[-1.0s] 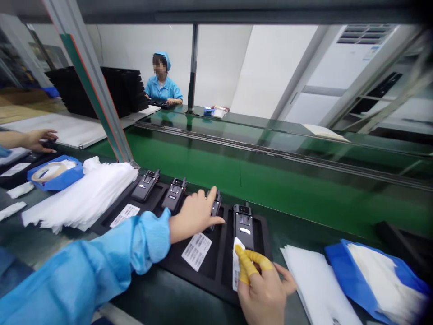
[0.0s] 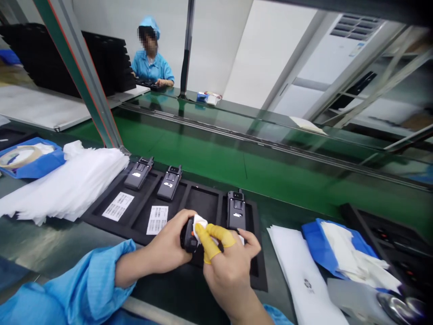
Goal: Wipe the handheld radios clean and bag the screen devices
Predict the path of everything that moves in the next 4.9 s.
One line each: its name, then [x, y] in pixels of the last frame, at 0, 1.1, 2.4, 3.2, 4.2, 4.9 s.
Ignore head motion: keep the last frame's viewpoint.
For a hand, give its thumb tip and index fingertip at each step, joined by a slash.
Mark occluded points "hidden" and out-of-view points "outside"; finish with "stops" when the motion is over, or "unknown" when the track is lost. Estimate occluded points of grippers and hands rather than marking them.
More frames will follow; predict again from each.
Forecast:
black handheld radio: [190, 235] [195, 238] [196, 240] [198, 239] [205, 191] [205, 191]
black handheld radio: [236, 210] [236, 210] [236, 210] [236, 210] [236, 210] [227, 214]
small white wiping cloth: [200, 224] [209, 225] [220, 224] [247, 237] [261, 239] [427, 300]
left hand: [184, 251]/[200, 223] [188, 250]/[203, 228] [187, 251]/[204, 228] [190, 249]/[205, 223] [257, 226]/[245, 187] [240, 206]/[239, 206]
right hand: [215, 241]/[201, 232] [224, 241]/[207, 236] [230, 240]/[217, 240] [260, 258]/[248, 253] [269, 255]/[262, 248] outside/[429, 313]

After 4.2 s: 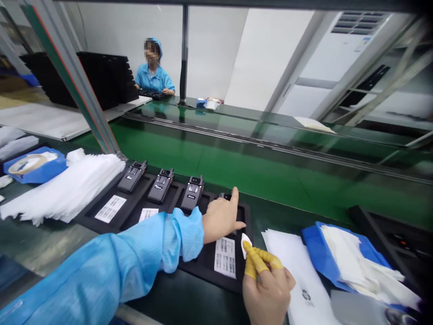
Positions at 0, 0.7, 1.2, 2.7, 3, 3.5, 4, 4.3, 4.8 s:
black handheld radio: [227, 200] [211, 217] [178, 242] [177, 243] [174, 246] stops
small white wiping cloth: [246, 242] outside [313, 257] [192, 228] [183, 232] [196, 230] [191, 231] [197, 234] [193, 228]
left hand: [246, 229]/[234, 188] [217, 207]/[221, 208] [182, 255]/[190, 230] [177, 253]/[188, 232] [180, 254]/[187, 234] [172, 253]/[185, 230] [174, 253]/[185, 231] [171, 254]/[184, 232] [176, 252]/[185, 232]
right hand: [253, 259]/[247, 251] outside [304, 287]/[296, 281] [207, 246]/[189, 237] [200, 255]/[183, 252] [209, 247]/[194, 239] [207, 251]/[191, 242] [212, 250]/[197, 243] [205, 248]/[189, 237]

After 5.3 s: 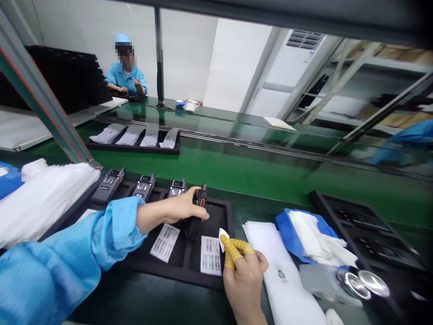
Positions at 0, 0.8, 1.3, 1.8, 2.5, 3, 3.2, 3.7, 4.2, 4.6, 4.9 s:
black handheld radio: [197, 213] [213, 204] stops
small white wiping cloth: [223, 236] [224, 235] [348, 264] [271, 222] [215, 190] [213, 187] [217, 186] [213, 188] [217, 190] [226, 187] [213, 184]
left hand: [208, 214]/[204, 192] [215, 212]/[213, 193] [208, 216]/[206, 218] [200, 264]/[210, 232] [201, 262]/[210, 233] [202, 256]/[212, 233] [201, 256]/[211, 232] [200, 253]/[211, 231] stops
right hand: [235, 255]/[223, 242] [239, 256]/[226, 241] [354, 293]/[335, 272] unknown

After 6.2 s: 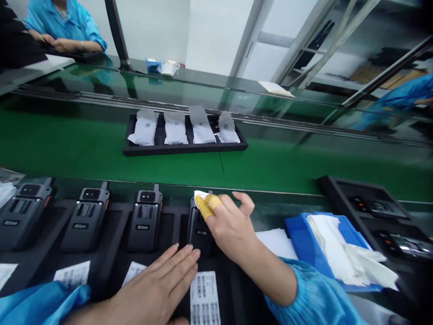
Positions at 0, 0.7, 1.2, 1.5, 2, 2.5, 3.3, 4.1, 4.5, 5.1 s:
small white wiping cloth: [200, 196] [215, 198] [224, 192] [223, 199] [227, 201] [157, 203] [151, 197] [161, 197] [141, 202] [147, 211]
left hand: [179, 316]/[201, 269] [179, 318]/[203, 272] [180, 316]/[203, 270] [177, 318]/[200, 271] [180, 322]/[197, 271] outside/[143, 274] [123, 308]/[147, 268] [123, 306]/[145, 267] [121, 308]/[145, 266] [122, 311]/[145, 268]
right hand: [212, 209]/[206, 215] [228, 211]/[220, 216] [233, 203]/[224, 205] [233, 208]/[225, 214] [238, 209]/[229, 213] [170, 211]/[161, 210] [158, 208]/[160, 216] [175, 208]/[170, 218] [149, 208]/[147, 214] [164, 215]/[156, 220]

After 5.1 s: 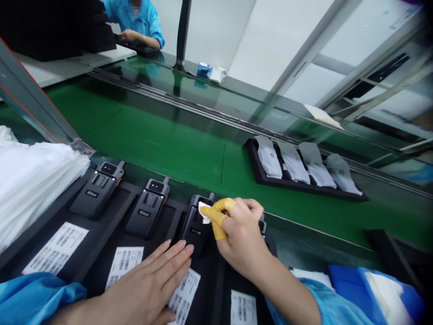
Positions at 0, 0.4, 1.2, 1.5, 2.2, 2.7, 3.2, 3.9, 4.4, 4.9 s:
small white wiping cloth: [204, 211] [235, 208] [212, 199] [223, 204] [221, 203] [154, 195] [151, 189] [160, 187] [148, 187] [173, 187]
left hand: [171, 300]/[192, 266] [169, 302]/[192, 267] [169, 301]/[195, 267] [171, 300]/[193, 266] [165, 324]/[188, 275] [128, 299]/[144, 248] [121, 281]/[147, 248] stops
right hand: [223, 221]/[213, 224] [250, 221]/[242, 227] [222, 219]/[217, 229] [237, 220]/[227, 227] [238, 219]/[227, 223] [163, 202]/[160, 204] [160, 200]/[159, 205] [170, 197]/[167, 206] [160, 196]/[159, 202] [182, 194]/[179, 203]

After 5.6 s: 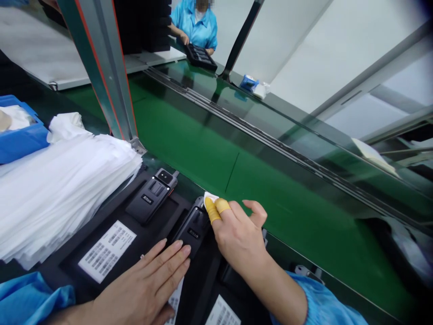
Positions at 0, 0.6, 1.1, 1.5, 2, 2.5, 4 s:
small white wiping cloth: [210, 199] [214, 204] [211, 204] [227, 210] [217, 203] [211, 199] [217, 204]
right hand: [223, 216]/[214, 224] [229, 221]/[219, 229] [229, 216]/[219, 220] [245, 222]/[235, 231] [232, 215]/[225, 226] [226, 214]/[216, 224] [235, 218]/[225, 225]

